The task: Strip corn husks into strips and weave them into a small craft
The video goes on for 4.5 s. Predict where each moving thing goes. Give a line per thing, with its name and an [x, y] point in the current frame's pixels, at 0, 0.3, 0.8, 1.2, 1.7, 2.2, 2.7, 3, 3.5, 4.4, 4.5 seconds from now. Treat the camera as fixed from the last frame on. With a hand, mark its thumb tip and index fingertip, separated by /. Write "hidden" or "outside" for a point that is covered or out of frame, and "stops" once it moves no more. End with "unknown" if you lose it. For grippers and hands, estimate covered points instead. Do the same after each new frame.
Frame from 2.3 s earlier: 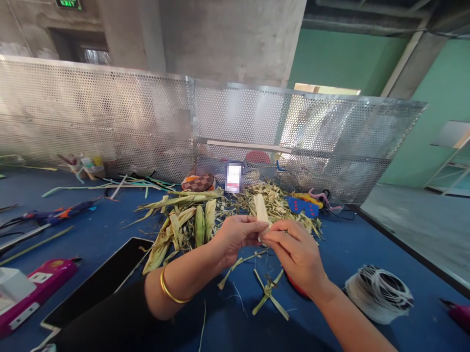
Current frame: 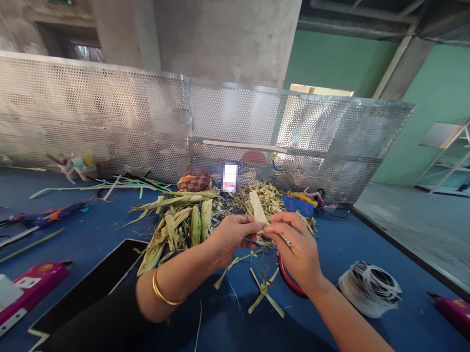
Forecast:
pale corn husk strip: [258, 210] [263, 210] [266, 208] [271, 205] [268, 208] [268, 211] [262, 209] stops
left hand: [268, 225]/[262, 231] [267, 223]/[263, 235] [260, 219]/[259, 212] [269, 235]/[268, 225] [267, 226]/[262, 224] [270, 225]/[264, 228] [269, 225]/[263, 229] [270, 225]/[264, 228] [266, 230]/[261, 231] [268, 227]/[263, 229] [270, 225]/[263, 229]
right hand: [272, 230]/[264, 233] [268, 228]/[268, 234] [271, 227]/[269, 231] [275, 225]/[272, 229] [269, 228]/[269, 231] [270, 226]/[278, 226] [274, 229]/[267, 232] [272, 228]/[269, 231] [273, 230]/[263, 229] [274, 228]/[266, 232] [275, 227]/[267, 231]

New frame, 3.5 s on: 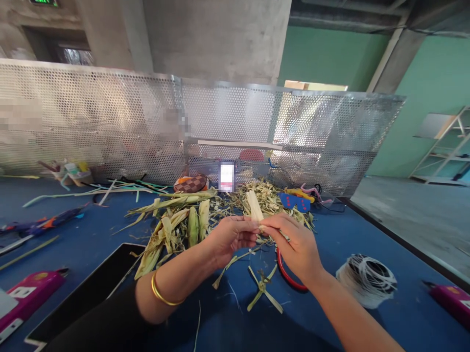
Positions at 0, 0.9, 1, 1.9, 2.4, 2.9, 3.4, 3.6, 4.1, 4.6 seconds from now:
right hand: [268, 228]/[258, 227] [269, 226]/[261, 230] [270, 225]/[262, 229] [265, 224]/[264, 229] [267, 226]/[268, 229] [263, 227]/[263, 228] [266, 227]/[259, 229] [266, 226]/[261, 230] [266, 224]/[265, 229] [266, 224]/[267, 229]

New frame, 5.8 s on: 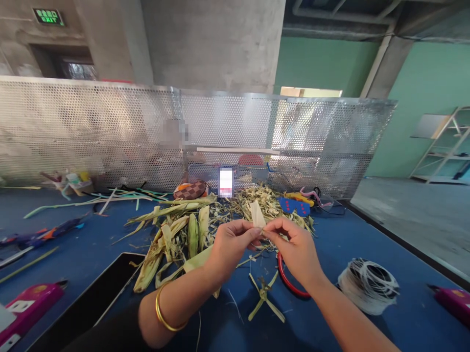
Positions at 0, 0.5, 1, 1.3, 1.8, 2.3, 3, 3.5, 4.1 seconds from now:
left hand: [263, 229]/[260, 236] [268, 238]/[263, 239] [263, 226]/[260, 238] [262, 228]/[261, 234] [264, 230]/[263, 235] [262, 229]/[257, 235] [262, 230]/[262, 235] [269, 236]/[262, 238] [262, 227]/[257, 236]
right hand: [265, 230]/[266, 236] [266, 232]/[271, 223] [266, 230]/[263, 232] [264, 230]/[264, 237] [265, 228]/[271, 228] [263, 230]/[264, 235] stops

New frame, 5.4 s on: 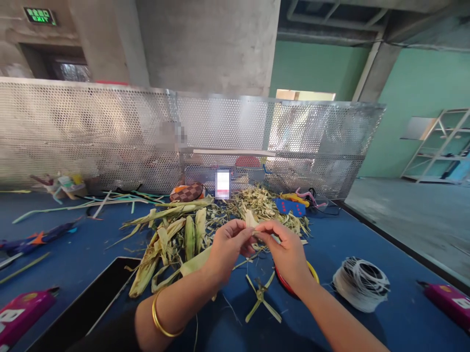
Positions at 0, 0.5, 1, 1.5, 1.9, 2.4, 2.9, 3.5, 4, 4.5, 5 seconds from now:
pale corn husk strip: [251, 221] [256, 224] [258, 224] [259, 224] [254, 220] [256, 224] [260, 227] [258, 226] [256, 225] [252, 225] [257, 228]

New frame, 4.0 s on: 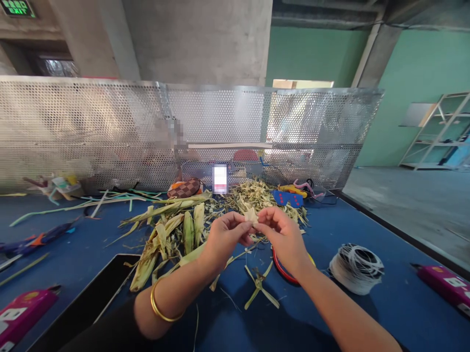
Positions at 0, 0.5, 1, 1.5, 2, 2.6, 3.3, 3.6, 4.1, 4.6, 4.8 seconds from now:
left hand: [255, 223]/[247, 226] [254, 222]/[250, 227] [254, 224]/[254, 225] [259, 228]/[252, 228] [257, 226]/[252, 229] [255, 220]/[249, 228] [252, 224]/[250, 232] [254, 227]/[252, 229] [249, 213]/[251, 222] [252, 220]/[250, 227] [255, 223]/[250, 229]
right hand: [255, 224]/[258, 221] [256, 224]/[255, 228] [254, 226]/[257, 231] [256, 223]/[259, 215] [255, 223]/[261, 221] [256, 225]/[255, 228] [254, 225]/[251, 221] [256, 224]/[255, 224] [254, 224]/[253, 230] stops

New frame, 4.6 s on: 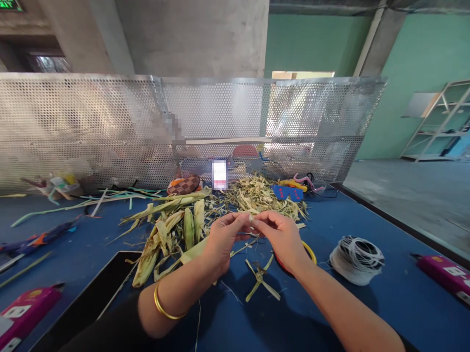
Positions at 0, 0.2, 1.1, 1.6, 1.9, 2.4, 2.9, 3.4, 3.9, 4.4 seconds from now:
pale corn husk strip: [250, 218] [249, 217] [248, 217] [240, 211] [241, 212] [236, 207] [236, 204] [238, 211] stops
red and yellow scissors: [283, 265] [283, 265] [283, 265] [282, 240] [283, 239] [281, 224] [273, 239] [272, 240] [272, 240] [274, 235]
left hand: [251, 215]/[250, 221] [254, 217]/[250, 224] [253, 219]/[248, 222] [246, 213]/[240, 216] [246, 212]/[241, 214] [237, 209]/[234, 210] [236, 209]/[233, 207] [244, 213]/[240, 213] stops
right hand: [252, 221]/[251, 224] [251, 222]/[252, 226] [249, 224]/[250, 226] [295, 251]/[291, 241] [296, 250]/[289, 234] [272, 238]/[273, 224] [266, 253]/[265, 225] [265, 249]/[263, 227] [265, 249]/[262, 231] [268, 244]/[266, 229]

